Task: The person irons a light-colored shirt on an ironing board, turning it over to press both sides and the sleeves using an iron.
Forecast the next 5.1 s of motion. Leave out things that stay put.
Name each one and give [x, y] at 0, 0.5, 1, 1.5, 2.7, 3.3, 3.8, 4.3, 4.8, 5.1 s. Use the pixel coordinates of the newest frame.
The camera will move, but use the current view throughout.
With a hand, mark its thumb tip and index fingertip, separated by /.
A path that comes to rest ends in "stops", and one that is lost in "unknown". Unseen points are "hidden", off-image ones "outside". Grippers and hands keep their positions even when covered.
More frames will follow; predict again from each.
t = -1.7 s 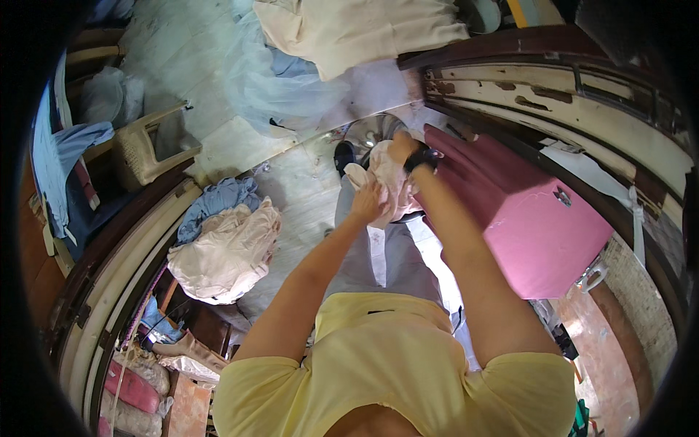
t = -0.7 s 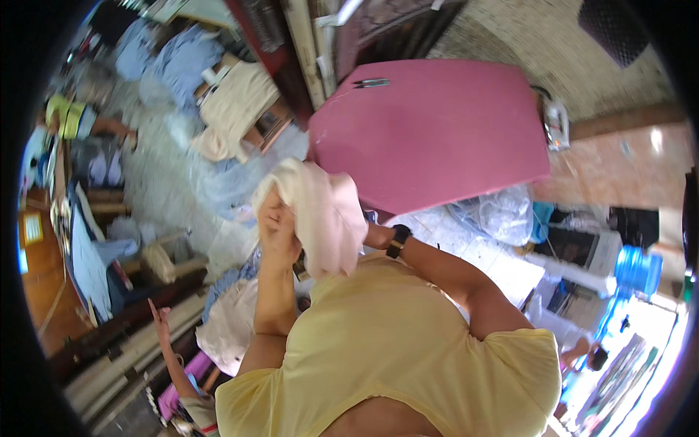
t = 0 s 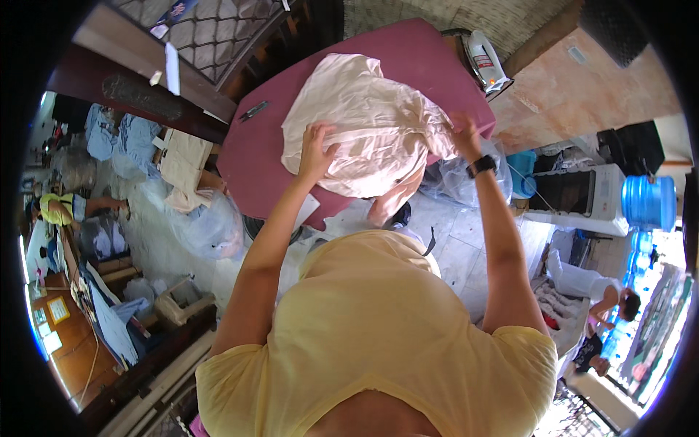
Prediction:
cream long-sleeved shirt: [366, 129] [374, 124] [355, 87] [354, 107] [380, 105] [383, 109] [377, 110] stops
left hand: [345, 140]/[342, 121] [326, 99]/[320, 99] [287, 63]/[280, 66] [372, 152]/[365, 129] [371, 127]/[368, 115] [257, 150]/[254, 140] [312, 182]/[307, 176] [308, 185]/[305, 180] [309, 175]/[305, 172] [299, 180]/[295, 178]
right hand: [450, 122]/[459, 114] [402, 67]/[400, 58] outside [399, 135]/[386, 116] [452, 126]/[450, 117] [459, 67]/[457, 63] [460, 81]/[457, 78] [470, 101]/[466, 98] [439, 114]/[437, 106] [461, 97]/[457, 88]

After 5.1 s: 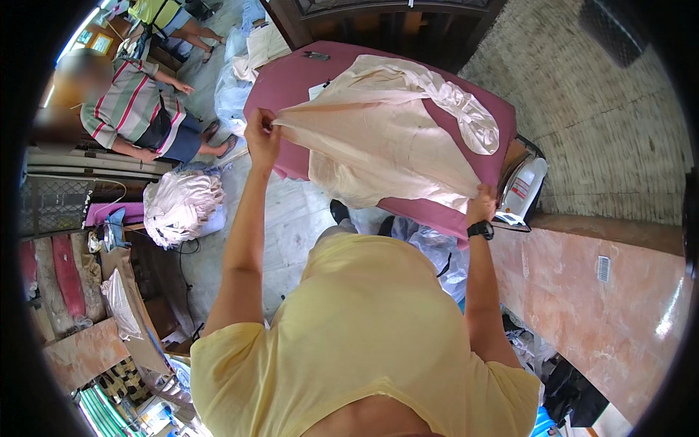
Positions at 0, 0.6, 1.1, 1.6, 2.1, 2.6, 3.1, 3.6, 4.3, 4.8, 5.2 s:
cream long-sleeved shirt: [377, 133] [389, 69] [282, 73] [138, 143] [366, 122] [372, 133] [383, 132] [396, 123] [418, 134] [426, 127] [414, 121]
left hand: [274, 125]/[270, 121] [119, 82]/[125, 64] unknown
right hand: [475, 197]/[479, 187] [623, 62]/[611, 42] unknown

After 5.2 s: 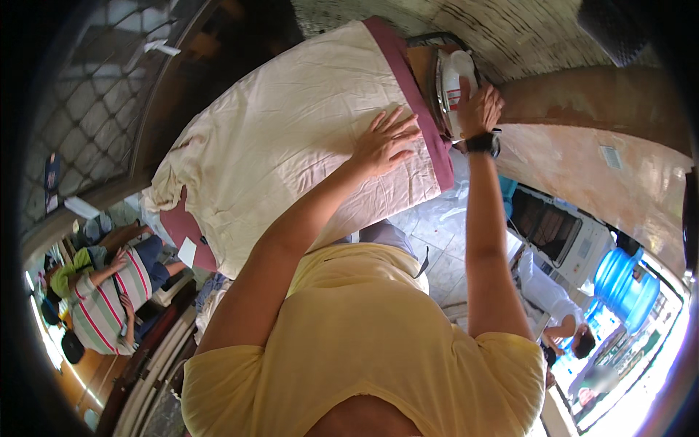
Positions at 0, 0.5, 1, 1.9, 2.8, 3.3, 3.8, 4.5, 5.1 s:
cream long-sleeved shirt: [300, 142] [291, 158] [294, 162] [287, 164] [293, 157] [284, 161] stops
white electric iron: [455, 93] [407, 136] [389, 123] [321, 165] [382, 135] [342, 157] [349, 129] [386, 132] [408, 137]
left hand: [410, 155]/[418, 129] [233, 218]/[224, 217] [227, 224]/[218, 226] [217, 218]/[211, 221] [215, 218]/[209, 219] [264, 189]/[255, 179] [322, 185]/[314, 161] unknown
right hand: [465, 83]/[486, 87] [404, 139]/[420, 114] [383, 129]/[399, 103] [320, 190]/[322, 159] [387, 123]/[401, 126] [346, 165]/[367, 150] [336, 127]/[365, 126] [378, 123]/[405, 127] [396, 125]/[421, 124]

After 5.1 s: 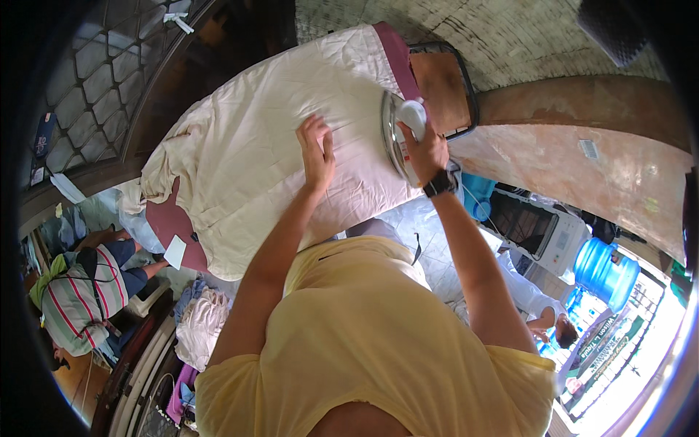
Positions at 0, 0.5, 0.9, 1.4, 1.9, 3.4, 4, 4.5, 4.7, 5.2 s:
cream long-sleeved shirt: [284, 151] [303, 143] [298, 145] [302, 148] [304, 151] [287, 163] [275, 169] [276, 169] [272, 169] [271, 153]
white electric iron: [406, 133] [392, 125] [384, 94] [372, 53] [361, 47] [323, 91] [216, 163] [243, 148] [328, 93] [200, 197]
left hand: [332, 130]/[325, 114] [373, 62]/[380, 55] [357, 45]/[364, 37] [337, 30]/[326, 40] [310, 37]/[305, 40] [186, 186]/[168, 194] [164, 192]/[159, 198] [204, 213]/[198, 219] [207, 211]/[202, 219] [186, 229]/[183, 231]
right hand: [398, 121]/[418, 122] [389, 128]/[410, 122] [377, 91]/[401, 92] [364, 40]/[387, 44] [351, 37]/[373, 40] [326, 96]/[328, 70] [208, 171]/[215, 146] [239, 138]/[250, 133] [338, 81]/[333, 76] [192, 192]/[209, 190]

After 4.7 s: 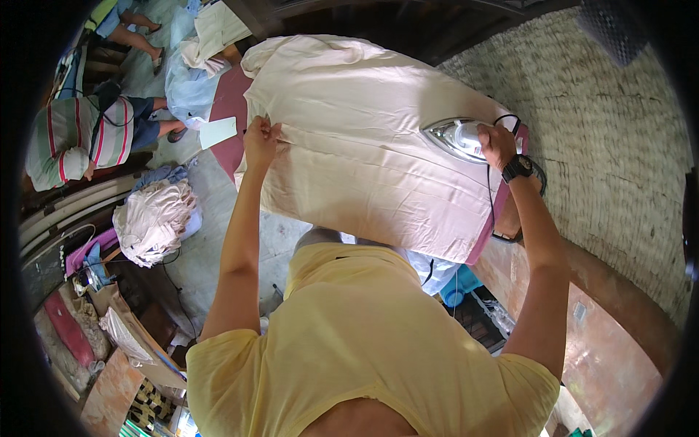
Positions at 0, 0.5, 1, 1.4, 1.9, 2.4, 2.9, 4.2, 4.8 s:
cream long-sleeved shirt: [366, 147] [382, 138] [384, 155] [384, 155] [384, 155] [362, 150] [347, 138] [343, 138] [348, 139]
white electric iron: [461, 140] [305, 114] [519, 179] [477, 206] [476, 204] [400, 174] [330, 163] [304, 160] [305, 170]
left hand: [280, 127]/[269, 129] [252, 124]/[246, 123] [395, 147]/[406, 131] [418, 168]/[428, 145] [314, 139]/[309, 128] [275, 136]/[263, 135] [278, 128]/[272, 131] [270, 142]/[262, 136] [271, 126]/[273, 122]
right hand: [475, 139]/[476, 133] [306, 104]/[315, 117] [525, 175]/[531, 172] [482, 197]/[490, 207] [477, 200]/[486, 196] [392, 187]/[409, 167] [323, 174]/[344, 154] [294, 170]/[316, 151] [294, 177]/[319, 163]

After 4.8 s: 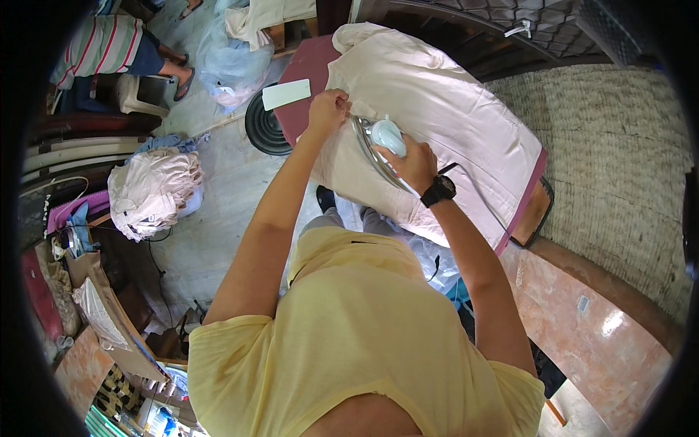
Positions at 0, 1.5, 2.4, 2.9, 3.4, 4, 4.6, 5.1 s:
white electric iron: [386, 147] [418, 150] [386, 134] [379, 142] [422, 161] [407, 144] [448, 166] [450, 163]
left hand: [344, 101]/[346, 98] [342, 130]/[344, 121] [335, 140]/[333, 132] [308, 115]/[304, 110] [353, 99]/[347, 92] [348, 100]/[345, 96] [395, 166]/[401, 139] [411, 164]/[414, 144]
right hand: [378, 150]/[396, 144] [410, 154]/[425, 138] [379, 146]/[389, 129] [372, 154]/[381, 136] [417, 166]/[432, 147] [401, 148]/[416, 132] [442, 163]/[458, 156] [449, 165]/[458, 161]

